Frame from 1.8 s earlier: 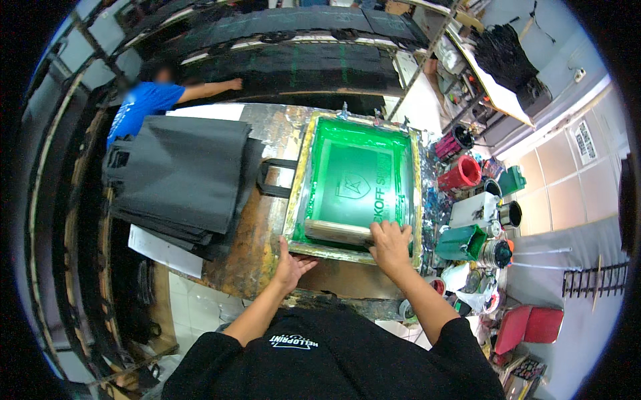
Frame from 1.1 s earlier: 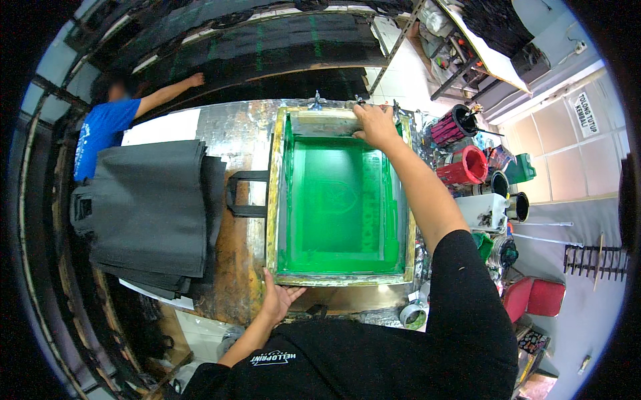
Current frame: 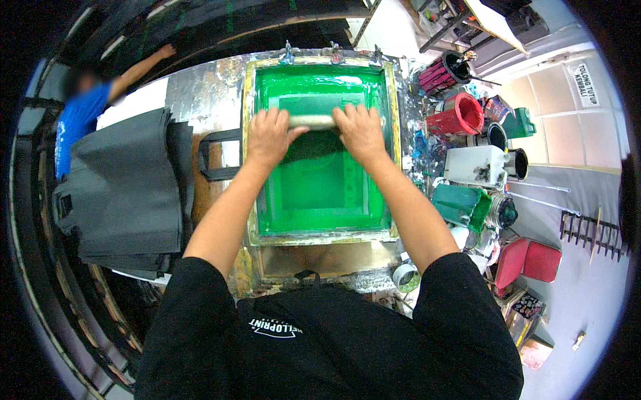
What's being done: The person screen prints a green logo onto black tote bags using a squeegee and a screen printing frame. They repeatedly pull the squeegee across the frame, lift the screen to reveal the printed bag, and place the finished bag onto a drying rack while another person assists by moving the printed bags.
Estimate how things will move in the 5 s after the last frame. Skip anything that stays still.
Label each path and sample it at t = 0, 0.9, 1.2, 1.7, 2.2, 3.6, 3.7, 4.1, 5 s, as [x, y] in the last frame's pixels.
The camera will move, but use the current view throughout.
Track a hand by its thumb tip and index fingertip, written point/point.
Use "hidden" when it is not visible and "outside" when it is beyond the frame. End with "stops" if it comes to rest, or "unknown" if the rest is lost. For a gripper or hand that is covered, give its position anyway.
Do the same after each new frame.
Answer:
wooden squeegee: [314, 123] [315, 225] [316, 227] [315, 227] [312, 95] [306, 57] [297, 55] [306, 46] [310, 56]
green screen printing frame: [320, 152] [320, 152] [323, 150] [325, 152] [328, 110] [320, 83] [315, 78] [317, 68] [323, 75]
black tote bag: hidden hidden hidden hidden [342, 232] [170, 185] [155, 176] [112, 135] [112, 135]
left hand: [304, 130]/[283, 124] [275, 241]/[243, 213] [268, 241]/[247, 216] [263, 243]/[234, 216] [214, 171]/[164, 144] [86, 210]/[82, 199] [83, 224]/[76, 222] [179, 236]/[160, 233] [180, 222]/[174, 214]
right hand: [343, 123]/[337, 116] [347, 231]/[339, 219] [346, 238]/[337, 225] [351, 239]/[344, 221] [343, 111]/[400, 85] [358, 68]/[413, 54] [349, 67]/[408, 54] [366, 58]/[420, 53] [358, 68]/[411, 60]

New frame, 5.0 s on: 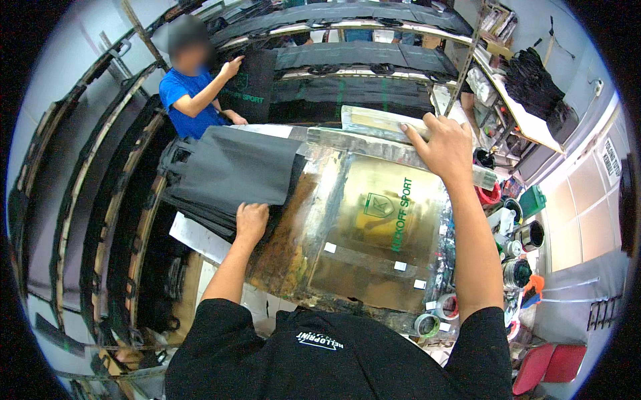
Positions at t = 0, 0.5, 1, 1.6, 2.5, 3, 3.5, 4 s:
wooden squeegee: [391, 124] [388, 124] [391, 122] [388, 127] [375, 236] [371, 242] [386, 176] [389, 156]
green screen printing frame: [396, 150] [393, 151] [400, 154] [395, 156] [385, 205] stops
black tote bag: [240, 167] [339, 202] [382, 206] [383, 210] hidden hidden hidden hidden
left hand: [270, 216]/[269, 209] [374, 272]/[375, 250] [391, 283]/[393, 247] [393, 293]/[398, 257] [310, 238]/[331, 250] [310, 238]/[329, 252] [308, 243]/[329, 256] [319, 250]/[329, 277]
right hand: [405, 129]/[429, 131] [404, 127]/[428, 126] [405, 126]/[429, 125] [404, 130]/[430, 131] [399, 250]/[399, 232] [396, 255]/[395, 241] [407, 189]/[406, 171] [411, 169]/[410, 150]

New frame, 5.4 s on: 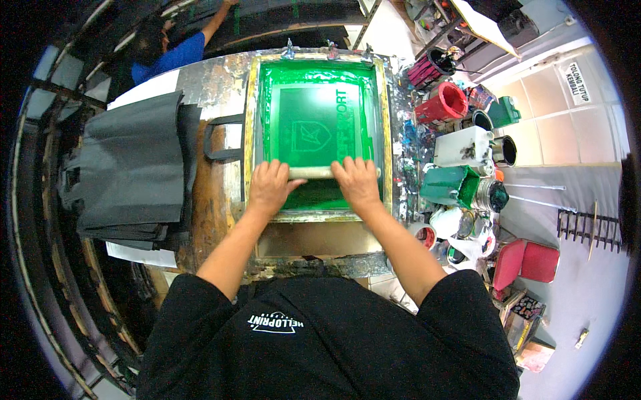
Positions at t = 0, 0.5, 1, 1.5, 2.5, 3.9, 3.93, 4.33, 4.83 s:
wooden squeegee: [312, 174] [312, 200] [312, 210] [311, 182] [306, 39] [302, 45] [301, 43] [302, 61] [320, 23]
green screen printing frame: [317, 136] [317, 136] [318, 139] [324, 126] [321, 79] [313, 75] [313, 74] [313, 83] [330, 57]
black tote bag: hidden hidden hidden hidden [318, 137] [107, 111] stops
black tote bag: [132, 162] [132, 162] [132, 162] [132, 162] [132, 162] [132, 162] [132, 162] [129, 154] [135, 145]
left hand: [300, 183]/[283, 175] [296, 216]/[276, 193] [262, 228]/[243, 200] [246, 204]/[215, 175] [260, 186]/[240, 175] [178, 206]/[152, 195] [182, 204]/[155, 192] [178, 195]/[166, 190] [205, 172]/[204, 171]
right hand: [342, 173]/[337, 169] [342, 206]/[335, 194] [342, 220]/[335, 204] [340, 191]/[351, 159] [331, 40]/[376, 33] [339, 46]/[383, 44] [338, 47]/[383, 44] [340, 66]/[378, 56] [360, 24]/[399, 30]

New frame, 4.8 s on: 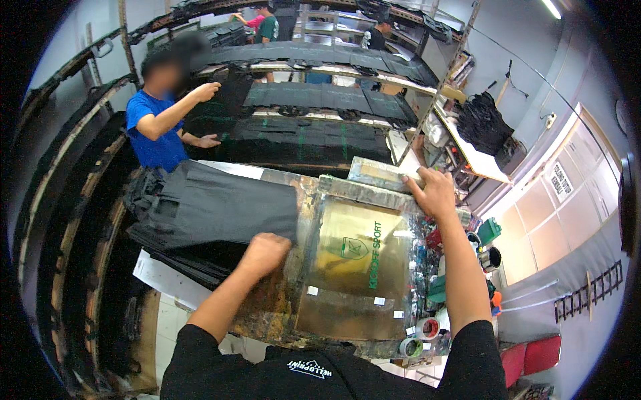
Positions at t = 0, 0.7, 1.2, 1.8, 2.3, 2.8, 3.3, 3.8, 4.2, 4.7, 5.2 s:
wooden squeegee: [386, 175] [383, 180] [382, 178] [379, 184] [383, 191] [358, 266] [351, 283] [346, 237] [360, 204] stops
green screen printing frame: [379, 195] [371, 207] [368, 202] [369, 199] [374, 205] [358, 242] [356, 248] stops
black tote bag: [230, 205] [333, 253] [355, 254] [355, 253] [343, 254] hidden hidden hidden hidden hidden hidden
left hand: [283, 248]/[281, 248] [348, 321]/[349, 289] [376, 320]/[374, 289] [371, 328]/[374, 294] [383, 278]/[373, 254] [311, 280]/[319, 286] [301, 285]/[313, 294] [295, 291]/[302, 302] [293, 292]/[303, 306] [317, 283]/[306, 303] [349, 206]/[337, 198]
right hand: [405, 179]/[421, 182] [398, 183]/[413, 182] [394, 180]/[407, 177] [401, 189]/[417, 189] [407, 196]/[418, 183] [385, 279]/[385, 262] [373, 295]/[374, 278] [370, 243]/[365, 235] [375, 217]/[377, 203] [375, 207]/[370, 197] [372, 211]/[369, 203]

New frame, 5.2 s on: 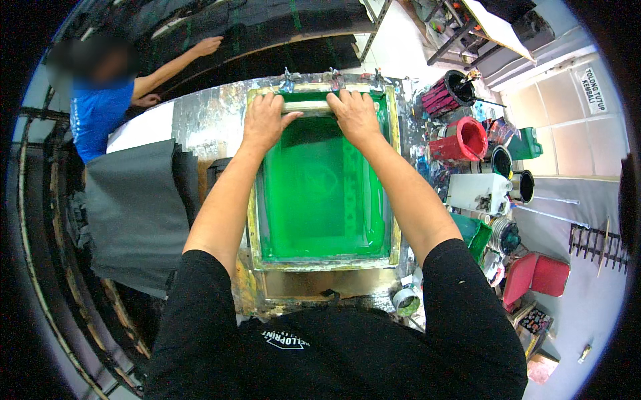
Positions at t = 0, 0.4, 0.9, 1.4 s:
wooden squeegee: [312, 107] [314, 172] [320, 240] [317, 249]
left hand: [299, 113]/[278, 105] [302, 180]/[281, 173] [309, 248]/[290, 243] [268, 259]/[241, 234]
right hand: [340, 110]/[332, 99] [343, 172]/[338, 163] [350, 240]/[344, 235] [344, 257]/[331, 243]

